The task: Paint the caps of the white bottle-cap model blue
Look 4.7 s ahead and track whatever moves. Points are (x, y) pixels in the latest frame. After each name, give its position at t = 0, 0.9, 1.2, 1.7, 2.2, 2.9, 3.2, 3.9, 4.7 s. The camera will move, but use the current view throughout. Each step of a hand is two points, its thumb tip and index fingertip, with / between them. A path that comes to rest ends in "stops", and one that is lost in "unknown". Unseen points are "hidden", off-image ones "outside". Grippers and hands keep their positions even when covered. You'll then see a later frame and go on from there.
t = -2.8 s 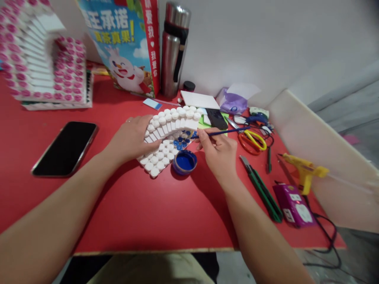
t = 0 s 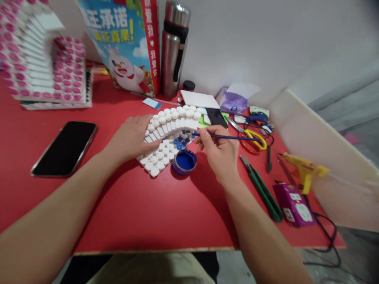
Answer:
blue paintbrush: (221, 136) (220, 136) (221, 136) (216, 137) (214, 137) (214, 137) (217, 137) (221, 135) (218, 135)
right hand: (200, 128)/(199, 135) (198, 129)/(197, 137) (200, 129)/(198, 135) (195, 131)/(193, 139) (192, 132)/(191, 141) (192, 132)/(192, 141) (195, 131)/(193, 138) (201, 130)/(199, 137) (198, 131)/(197, 139)

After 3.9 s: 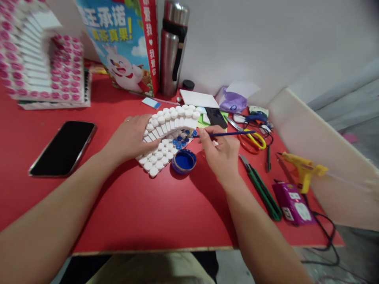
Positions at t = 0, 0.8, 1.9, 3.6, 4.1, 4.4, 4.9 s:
white bottle-cap staircase model: (166, 137) (166, 137) (161, 134) (158, 130) stops
blue paintbrush: (220, 134) (217, 134) (225, 133) (257, 125) (233, 138) (220, 140) (208, 141)
left hand: (158, 139)/(157, 121) (158, 139)/(156, 119) (154, 133)/(148, 111) (184, 177)/(178, 148) (169, 170)/(166, 157) unknown
right hand: (200, 129)/(199, 137) (198, 130)/(197, 139) (229, 114)/(222, 131) (256, 109)/(240, 108) (228, 120)/(220, 119) (213, 125)/(208, 121) (198, 136)/(199, 124)

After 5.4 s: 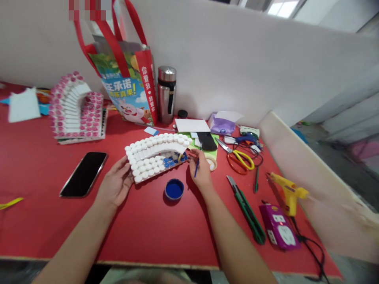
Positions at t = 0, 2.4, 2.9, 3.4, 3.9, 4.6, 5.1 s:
white bottle-cap staircase model: (156, 155) (160, 152) (159, 156) (155, 156) (149, 159) (152, 162) (148, 161)
blue paintbrush: (197, 163) (204, 164) (207, 162) (206, 161) (209, 164) (230, 170) (219, 181)
right hand: (189, 160)/(191, 151) (189, 155)/(188, 154) (193, 152)/(193, 151) (195, 151)/(194, 149) (199, 151)/(197, 148) (226, 152)/(210, 142) (230, 164)/(206, 173)

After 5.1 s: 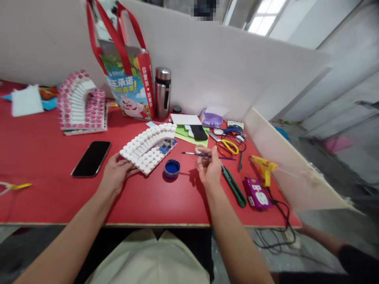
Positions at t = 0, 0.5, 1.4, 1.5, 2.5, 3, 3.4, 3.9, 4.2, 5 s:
blue paintbrush: (208, 155) (197, 155) (194, 154) (193, 155) (199, 160) (205, 150) (211, 139) (197, 143) (187, 145) (185, 146)
left hand: (136, 164)/(130, 152) (134, 161)/(120, 147) (134, 163)/(122, 148) (133, 164)/(122, 149) (171, 184)/(170, 188) (181, 181)/(179, 183) (177, 176)/(167, 154) (174, 176)/(169, 144) (170, 166)/(164, 141) (140, 136)/(139, 134)
right hand: (216, 141)/(198, 151) (204, 139)/(194, 153) (192, 142)/(188, 152) (187, 146)/(187, 152) (189, 150)/(187, 153) (200, 140)/(192, 142) (205, 129)/(199, 139) (188, 138)/(189, 148) (177, 144)/(180, 152) (176, 144)/(179, 151)

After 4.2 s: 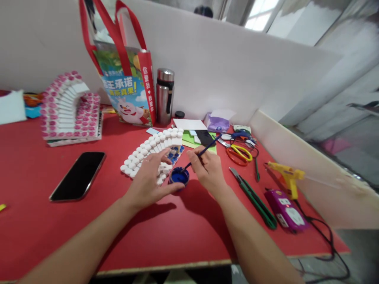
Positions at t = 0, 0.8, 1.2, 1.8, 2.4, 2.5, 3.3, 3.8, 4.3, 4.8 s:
blue paintbrush: (200, 154) (197, 155) (209, 150) (198, 146) (195, 146) (197, 146) (195, 148) stops
left hand: (179, 180)/(171, 149) (141, 144)/(139, 142) (143, 144)/(140, 143) (145, 146)/(141, 143) stops
right hand: (189, 152)/(192, 163) (187, 152)/(190, 161) (205, 139)/(205, 153) (189, 142)/(188, 147) (186, 143)/(185, 149) (188, 143)/(186, 149) (184, 145)/(184, 150) stops

